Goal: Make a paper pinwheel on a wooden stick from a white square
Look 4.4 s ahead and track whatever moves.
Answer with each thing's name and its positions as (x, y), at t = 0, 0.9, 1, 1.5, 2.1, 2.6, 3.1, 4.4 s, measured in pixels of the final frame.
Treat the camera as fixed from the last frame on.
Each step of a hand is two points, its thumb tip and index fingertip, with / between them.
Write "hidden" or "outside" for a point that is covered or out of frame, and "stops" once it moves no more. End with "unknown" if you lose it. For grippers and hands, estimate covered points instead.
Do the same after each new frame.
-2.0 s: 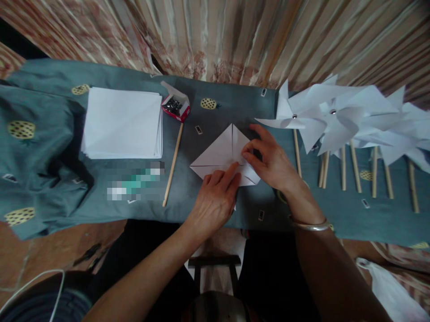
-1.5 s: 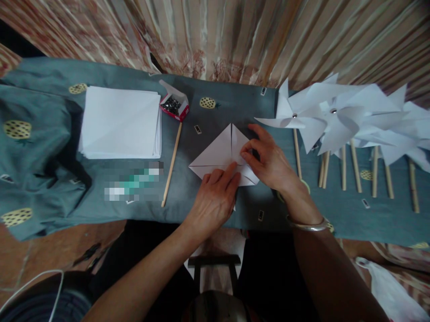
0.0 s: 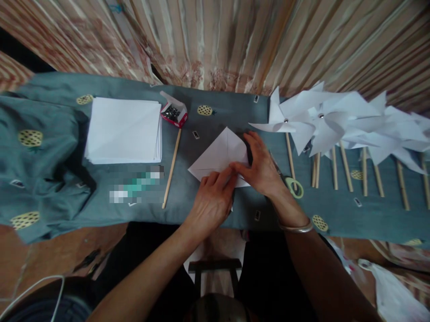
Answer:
right hand: (232, 163)/(241, 134) (254, 162)/(257, 160) (250, 163)/(251, 163) (236, 168)/(231, 170) (250, 156)/(250, 151) (250, 171)/(236, 166) (242, 160)/(242, 145) (245, 153)/(243, 145)

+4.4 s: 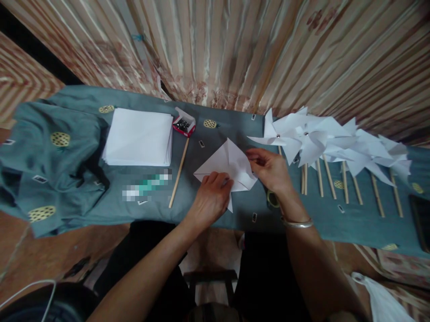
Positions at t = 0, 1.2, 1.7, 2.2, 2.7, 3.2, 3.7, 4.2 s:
right hand: (244, 161)/(242, 154) (226, 146)/(223, 149) (230, 168)/(226, 170) (230, 170)/(225, 175) (236, 173)/(226, 172) (236, 172)/(228, 172) (237, 170)/(227, 170) (236, 170)/(227, 168)

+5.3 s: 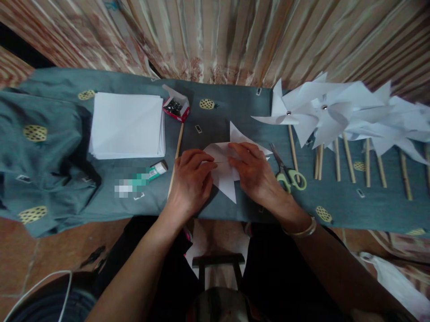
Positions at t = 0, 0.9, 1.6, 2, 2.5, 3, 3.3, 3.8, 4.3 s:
left hand: (211, 172)/(219, 169) (194, 173)/(195, 150) (208, 176)/(210, 162) (220, 176)/(223, 169) (225, 175)/(224, 163) (221, 166)/(223, 168) (219, 161)/(222, 165) stops

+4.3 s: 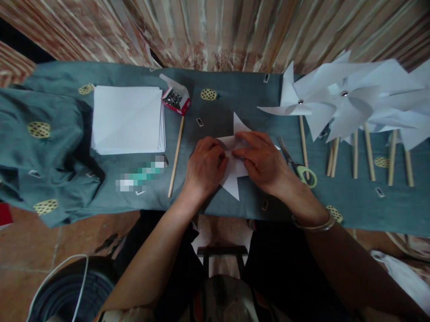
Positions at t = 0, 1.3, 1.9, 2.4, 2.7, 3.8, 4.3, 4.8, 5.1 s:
left hand: (223, 156)/(224, 161) (225, 154)/(232, 153) (231, 154)/(232, 156) (229, 154)/(231, 156) (230, 156)/(231, 159) (229, 156)/(229, 161) (230, 157)/(230, 161) stops
right hand: (245, 158)/(230, 157) (242, 158)/(230, 160) (251, 158)/(234, 156) (244, 162)/(226, 159) (242, 163)/(227, 160) (272, 144)/(262, 136) (259, 146)/(254, 148) (242, 151)/(231, 148) (240, 150)/(233, 150)

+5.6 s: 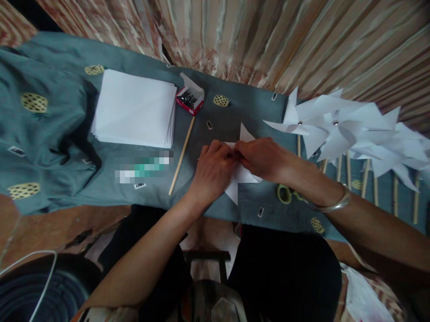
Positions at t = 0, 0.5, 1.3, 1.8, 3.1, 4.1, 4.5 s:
left hand: (237, 161)/(235, 165) (237, 161)/(235, 164) (239, 161)/(235, 167) (236, 163)/(234, 169) (239, 163)/(234, 168) (233, 159)/(241, 156) (233, 161)/(240, 156)
right hand: (241, 155)/(237, 157) (240, 155)/(235, 157) (244, 153)/(237, 156) (276, 168)/(268, 153) (251, 163)/(247, 160) (251, 164)/(243, 162) (254, 163)/(247, 162)

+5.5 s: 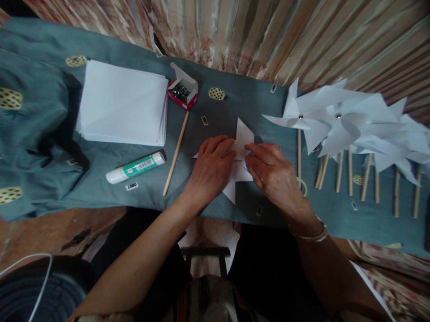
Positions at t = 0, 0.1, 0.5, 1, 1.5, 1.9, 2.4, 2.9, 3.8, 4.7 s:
left hand: (232, 159)/(236, 158) (233, 160)/(238, 157) (234, 161)/(236, 162) (232, 161)/(235, 164) (227, 166)/(236, 162) (225, 169)/(238, 158) (227, 169)/(238, 160) (210, 154)/(218, 145) (221, 176)/(224, 166) (231, 165)/(231, 167)
right hand: (247, 164)/(240, 164) (247, 164)/(240, 164) (247, 163)/(240, 165) (255, 151)/(264, 129) (241, 156)/(245, 129) (238, 153)/(238, 134) (239, 151)/(237, 135) (239, 152)/(238, 137) (240, 151)/(238, 142) (242, 152)/(240, 142)

